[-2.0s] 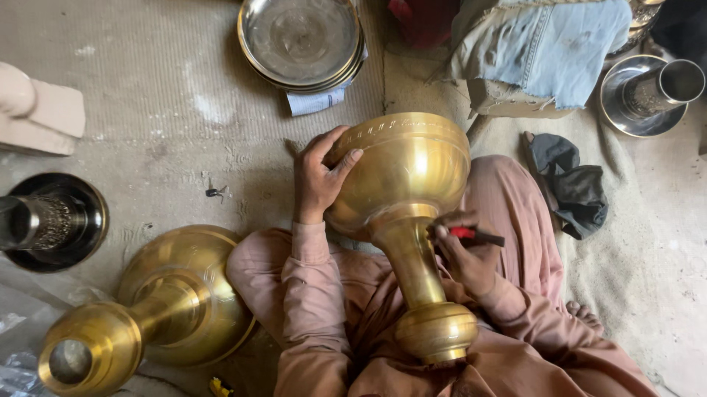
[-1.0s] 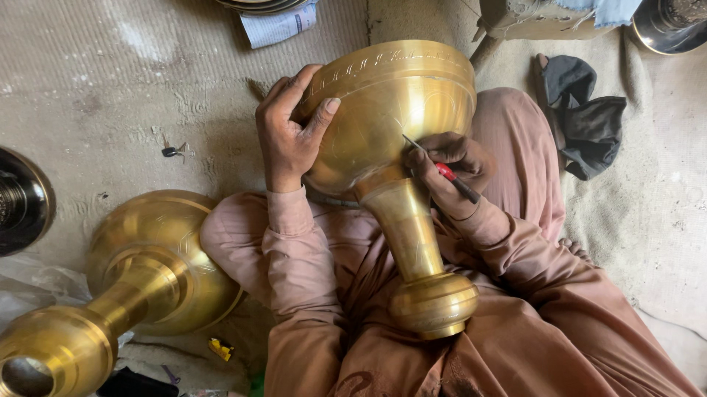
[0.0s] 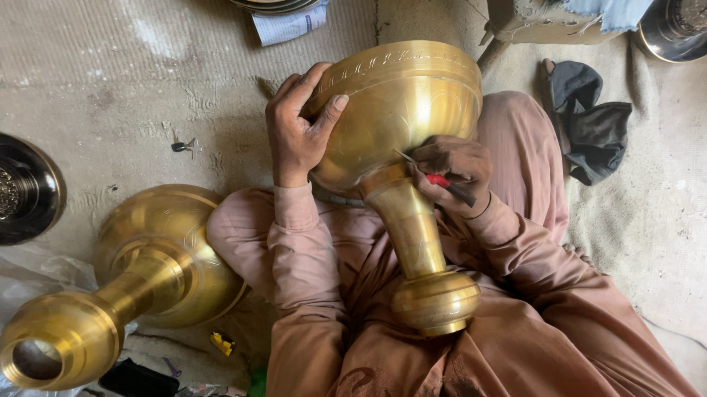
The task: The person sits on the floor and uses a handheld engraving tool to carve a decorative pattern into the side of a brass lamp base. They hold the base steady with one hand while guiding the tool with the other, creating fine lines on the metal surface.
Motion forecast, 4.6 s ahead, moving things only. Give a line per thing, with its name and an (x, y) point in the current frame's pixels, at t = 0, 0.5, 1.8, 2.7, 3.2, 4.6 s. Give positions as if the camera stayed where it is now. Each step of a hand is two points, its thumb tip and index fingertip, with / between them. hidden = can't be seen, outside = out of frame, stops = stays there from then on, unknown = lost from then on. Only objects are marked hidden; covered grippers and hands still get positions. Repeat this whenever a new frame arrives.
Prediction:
red and black engraving tool: (437, 180) (436, 181) (457, 153) (462, 142) (468, 152) (461, 227)
left hand: (346, 97)/(329, 63) (346, 95)/(327, 62) (348, 93)/(331, 59) (347, 93)/(331, 60) (346, 93)/(332, 59) (353, 105)/(338, 90)
right hand: (415, 169)/(429, 175) (411, 169)/(422, 171) (438, 145)/(433, 132) (440, 139)/(443, 134) (450, 145)/(451, 135) (437, 221)/(444, 216)

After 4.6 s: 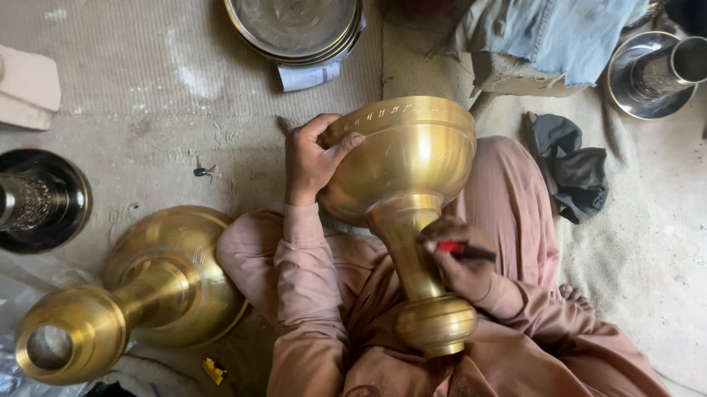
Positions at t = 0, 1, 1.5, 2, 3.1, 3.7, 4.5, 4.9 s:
brass lamp base: (404, 200) (397, 197) (397, 197) (391, 199) (385, 199) (391, 204) stops
red and black engraving tool: (452, 247) (437, 173) (435, 174) (421, 186) (457, 147) (443, 141) (444, 133) (449, 138)
left hand: (359, 137)/(347, 127) (366, 134)/(351, 118) (365, 134)/(350, 117) (363, 131)/(348, 115) (348, 132)/(340, 113) (366, 135)/(351, 110) stops
right hand: (431, 241)/(436, 236) (422, 158)/(428, 165) (411, 166)/(418, 170) (404, 174)/(409, 176) (439, 146)/(447, 139) (429, 153)/(429, 141) (433, 148)/(426, 138) (437, 151)/(432, 139)

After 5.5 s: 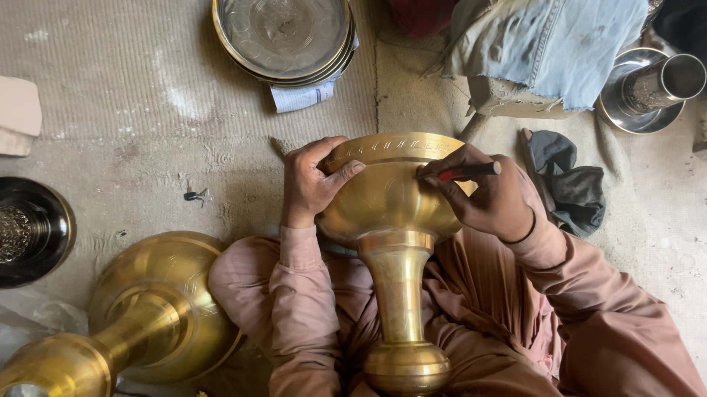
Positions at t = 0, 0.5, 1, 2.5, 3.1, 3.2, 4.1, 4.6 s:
brass lamp base: (395, 233) (395, 233) (396, 234) (398, 233) (397, 234) (398, 234) (403, 228) (411, 226)
red and black engraving tool: (453, 174) (457, 182) (460, 183) (468, 208) (470, 219) (471, 219) (409, 319) (453, 281)
left hand: (364, 165)/(350, 141) (364, 165)/(348, 142) (364, 163)/(350, 143) (361, 165)/(346, 143) (361, 164)/(345, 141) (360, 164)/(344, 141) (318, 176)/(317, 175) (340, 164)/(326, 171)
right hand: (435, 184)/(434, 177) (438, 190)/(440, 177) (440, 187)/(441, 182) (450, 210)/(454, 197) (455, 217)/(456, 206) (456, 216)/(457, 207) (395, 333)/(396, 332) (430, 287)/(435, 281)

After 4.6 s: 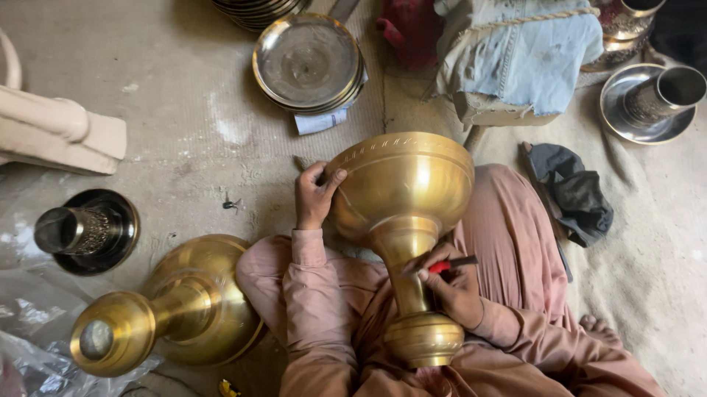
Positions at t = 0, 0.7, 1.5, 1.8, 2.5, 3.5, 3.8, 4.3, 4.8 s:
brass lamp base: (404, 222) (401, 219) (394, 222) (392, 222) (381, 218) (401, 222) stops
red and black engraving tool: (440, 267) (426, 280) (402, 272) (399, 275) (423, 283) (439, 210) (434, 212) (433, 214) (428, 219)
left hand: (344, 171)/(335, 179) (336, 164)/(329, 173) (307, 181)/(317, 187) (302, 182)/(314, 187) (288, 182)/(302, 183) (334, 185)/(328, 198) stops
right hand: (419, 272)/(424, 267) (407, 282)/(419, 281) (379, 280)/(390, 276) (376, 282)/(386, 279) (400, 290)/(410, 285) (420, 202)/(428, 203) (418, 201)/(427, 206) (417, 203)/(424, 208) (409, 207)/(418, 213)

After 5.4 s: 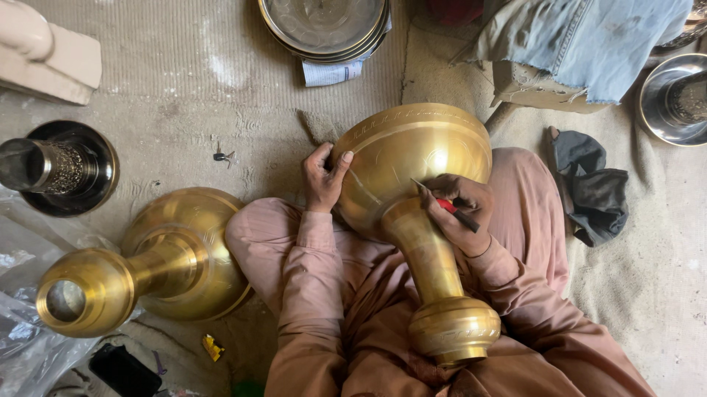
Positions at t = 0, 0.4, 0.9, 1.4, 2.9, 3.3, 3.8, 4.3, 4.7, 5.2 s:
red and black engraving tool: (446, 206) (441, 206) (442, 205) (471, 182) (465, 174) (469, 186) (472, 202) (467, 197) (458, 177) (459, 174)
right hand: (425, 192)/(435, 197) (421, 198)/(441, 206) (428, 211)/(428, 203) (455, 186)/(470, 171) (452, 179)/(450, 166) (457, 190)/(458, 179) (459, 199)/(463, 192) (454, 194)/(455, 184) (447, 180)/(445, 170) (449, 181)/(445, 169)

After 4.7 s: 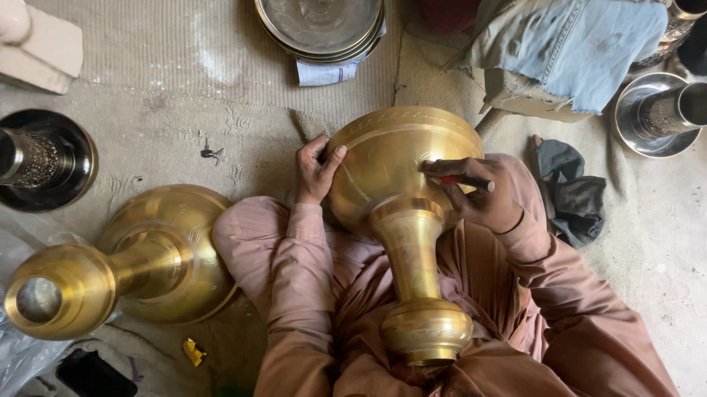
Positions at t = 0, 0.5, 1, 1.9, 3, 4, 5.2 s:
red and black engraving tool: (452, 180) (453, 177) (458, 187) (461, 208) (446, 204) (434, 210) (428, 204)
right hand: (441, 182)/(440, 172) (443, 183)/(440, 171) (444, 188)/(448, 178) (448, 201)/(455, 193) (431, 190)/(437, 194) (416, 204)/(427, 209) (418, 212)/(424, 206)

